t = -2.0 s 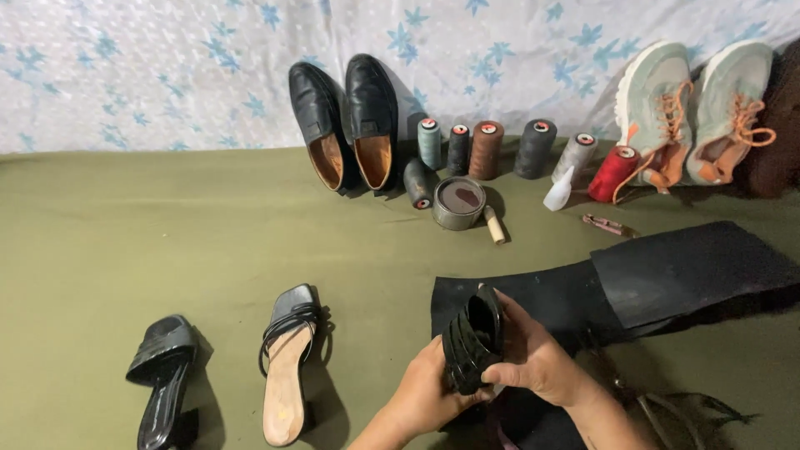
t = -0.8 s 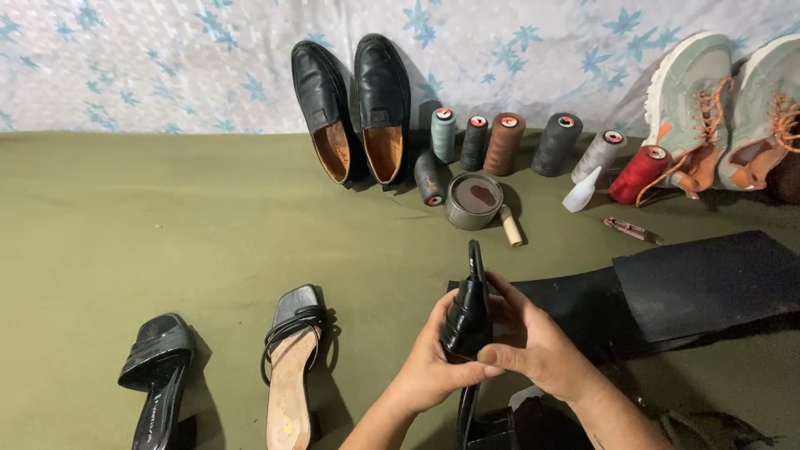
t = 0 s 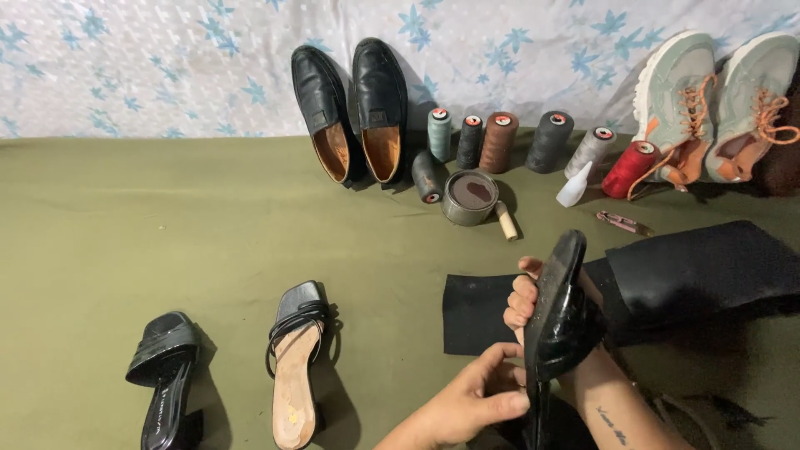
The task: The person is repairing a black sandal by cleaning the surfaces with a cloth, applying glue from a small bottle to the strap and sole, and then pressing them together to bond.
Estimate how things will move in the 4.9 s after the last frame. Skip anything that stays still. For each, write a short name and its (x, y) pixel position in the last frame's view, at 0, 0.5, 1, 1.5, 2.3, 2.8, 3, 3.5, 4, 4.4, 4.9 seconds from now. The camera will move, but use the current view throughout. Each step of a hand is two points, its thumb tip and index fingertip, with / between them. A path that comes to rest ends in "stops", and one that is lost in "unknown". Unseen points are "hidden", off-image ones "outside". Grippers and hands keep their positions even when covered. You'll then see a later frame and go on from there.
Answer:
black wide-strap heeled sandal: (556, 337) (481, 308) (470, 307) (472, 309) (512, 318) (485, 350) (479, 350) (480, 355) (465, 307) (437, 307) (462, 290)
left hand: (522, 399)/(532, 356) (495, 342)/(499, 326) (479, 330)/(486, 319) (483, 350)/(484, 330) (483, 372)/(486, 308) (475, 400)/(466, 308) (490, 408)/(470, 300) (491, 412)/(468, 314) (499, 376)/(469, 327) (405, 292)/(400, 252) (453, 280)/(450, 258)
right hand: (573, 262)/(523, 264) (521, 324)/(499, 281) (496, 395)/(480, 319) (498, 405)/(478, 326) (556, 369)/(533, 276) (469, 410)/(474, 309) (460, 406)/(465, 310) (469, 417)/(468, 313) (490, 386)/(500, 338) (484, 388)/(499, 304) (499, 362)/(499, 319)

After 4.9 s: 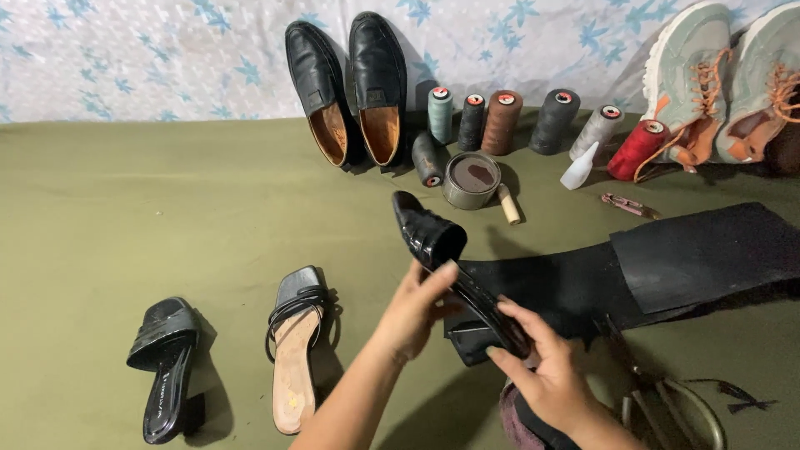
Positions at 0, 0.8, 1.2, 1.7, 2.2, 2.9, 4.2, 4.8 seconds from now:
black wide-strap heeled sandal: (460, 278) (464, 289) (456, 287) (413, 277) (415, 286) (413, 288) (413, 288) (427, 286)
small white glue bottle: (578, 170) (578, 170) (578, 170) (578, 170) (579, 167) (484, 388) (499, 339) (462, 369)
left hand: (451, 267)/(449, 244) (464, 345)/(452, 313) (459, 351)/(450, 316) (446, 338)/(432, 312) (465, 341)/(436, 315) (476, 380)/(489, 371) (427, 359)/(408, 327) (440, 362)/(415, 318)
right hand: (498, 349)/(499, 306) (501, 333)/(487, 299) (498, 333)/(496, 291) (520, 265)/(529, 266) (557, 175)/(594, 169) (486, 394)/(480, 389) (478, 337)/(476, 316) (444, 367)/(443, 345)

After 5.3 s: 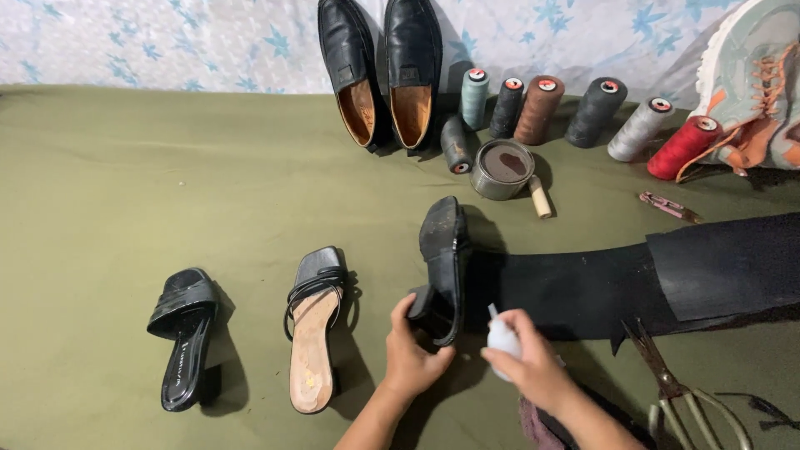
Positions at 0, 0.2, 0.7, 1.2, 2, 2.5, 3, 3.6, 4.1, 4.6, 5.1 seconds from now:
black wide-strap heeled sandal: (442, 273) (432, 274) (437, 284) (439, 297) (355, 280) (382, 295) (279, 257) (274, 279) stops
black strappy sandal with tan insole: (315, 329) (315, 329) (315, 329) (315, 329) (315, 329) (315, 329) (315, 329) (315, 329) (359, 324) (429, 309) (447, 302)
small white glue bottle: (502, 344) (516, 323) (476, 311) (490, 325) (496, 333) (508, 334) (519, 336) (543, 340) (603, 349) (582, 357) (562, 349)
left hand: (446, 343)/(415, 296) (439, 338)/(399, 297) (458, 346)/(382, 292) (467, 356)/(425, 292) (330, 291)/(339, 286) (401, 296)/(385, 277) (248, 276)/(267, 266) (341, 332)/(313, 297) (362, 347)/(371, 302) (440, 318)/(438, 293) (466, 319)/(447, 280)
right hand: (485, 352)/(494, 331) (496, 327)/(510, 312) (468, 316)/(469, 298) (483, 329)/(476, 305) (490, 338)/(485, 311) (505, 338)/(500, 307) (512, 340)/(507, 310) (535, 344)/(533, 315) (590, 353)/(596, 326) (576, 358)/(575, 334) (553, 359)/(561, 331)

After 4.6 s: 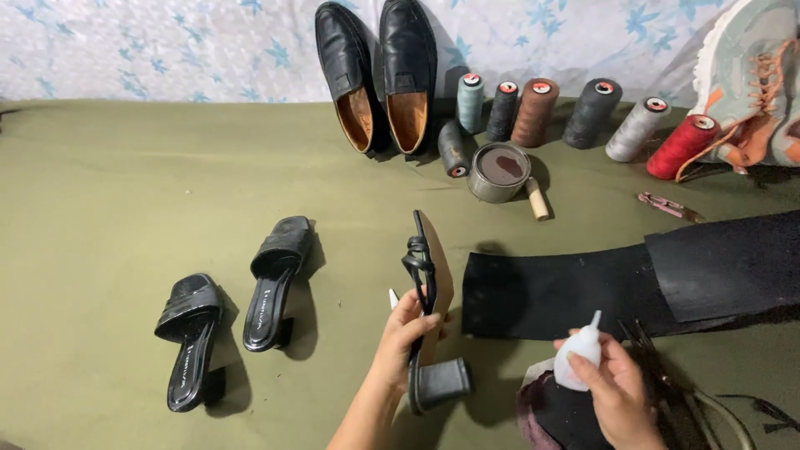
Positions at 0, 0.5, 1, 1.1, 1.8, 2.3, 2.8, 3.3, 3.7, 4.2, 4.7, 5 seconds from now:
black strappy sandal with tan insole: (425, 310) (433, 306) (472, 308) (471, 321) (502, 362) (487, 386) (470, 367) (444, 345) (437, 337) (429, 350) (425, 355) (452, 365)
small white glue bottle: (579, 357) (558, 349) (570, 296) stops
left hand: (436, 319)/(434, 295) (459, 319)/(442, 281) (472, 348)/(460, 317) (468, 354)/(455, 324) (456, 363)/(469, 350) (477, 403)/(461, 348) (488, 402)/(472, 302) (483, 418)/(477, 310) (481, 418)/(480, 306) (467, 409)/(465, 316) (469, 394)/(463, 302) (501, 400)/(490, 308)
right hand: (574, 359)/(573, 334) (550, 359)/(558, 332) (561, 300)/(577, 285) (555, 302)/(570, 287) (518, 385)/(501, 360) (493, 431)/(472, 328) (464, 410)/(472, 295) (467, 426)/(472, 302) (464, 429)/(469, 306) (456, 414)/(466, 313) (477, 393)/(481, 311) (513, 401)/(507, 323)

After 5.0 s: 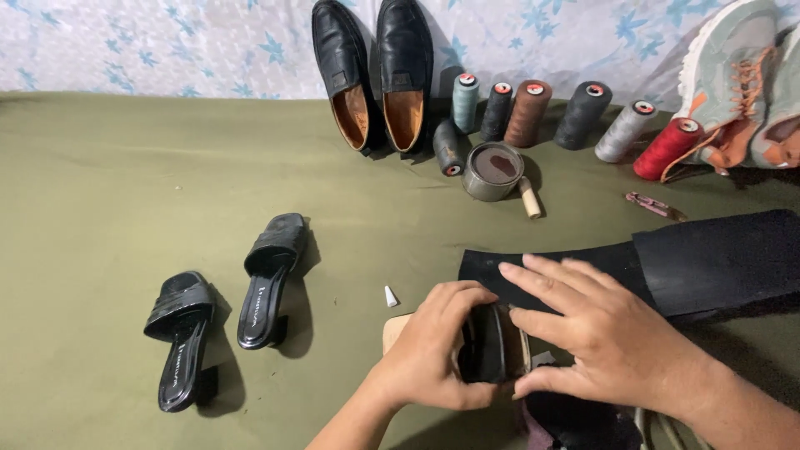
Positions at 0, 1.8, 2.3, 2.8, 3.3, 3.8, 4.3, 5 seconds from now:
black strappy sandal with tan insole: (481, 345) (480, 315) (442, 318) (445, 282) (395, 284) (382, 279) (381, 283) (403, 289)
small white glue bottle: (563, 293) (563, 293) (563, 293) (563, 293) (546, 304) (492, 335) (500, 328) (466, 329)
left hand: (502, 391)/(491, 301) (540, 425)/(523, 422) (479, 328)/(513, 330) (467, 325)/(457, 310) (393, 324)/(412, 316) (390, 330)/(380, 310) (394, 351)/(365, 326) (396, 344)/(396, 325)
right hand: (513, 393)/(507, 317) (531, 315)/(533, 271) (498, 354)/(500, 325) (548, 318)/(583, 286) (531, 312)/(536, 297) (503, 347)/(506, 324) (511, 337)/(512, 319) (473, 338)/(478, 319)

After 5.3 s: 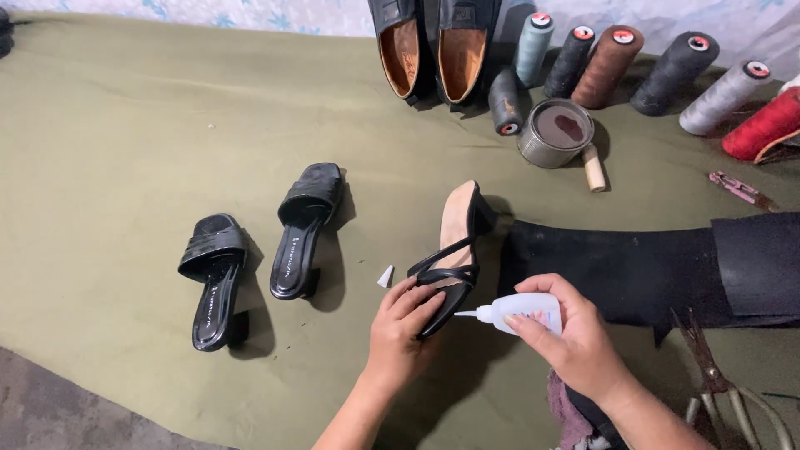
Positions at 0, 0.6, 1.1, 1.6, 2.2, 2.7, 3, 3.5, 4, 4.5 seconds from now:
small white glue bottle: (521, 314) (539, 307) (540, 305) (528, 302) (506, 300) (525, 284) (530, 273) (529, 297) (526, 330) (504, 344)
left hand: (437, 318)/(442, 296) (455, 311)/(455, 291) (470, 309)/(455, 290) (457, 304)/(453, 290) (452, 300)/(448, 287) (451, 298)/(448, 287) (450, 299)/(448, 286) (453, 297)/(452, 284) (455, 299)/(459, 282) (442, 306)/(459, 281)
right hand: (512, 320)/(518, 299) (522, 310)/(530, 289) (519, 306)/(532, 287) (505, 305)/(520, 278) (492, 304)/(507, 277) (510, 287)/(524, 261) (512, 276)/(528, 251) (510, 295)/(524, 268) (503, 319)/(514, 289) (482, 333)/(495, 299)

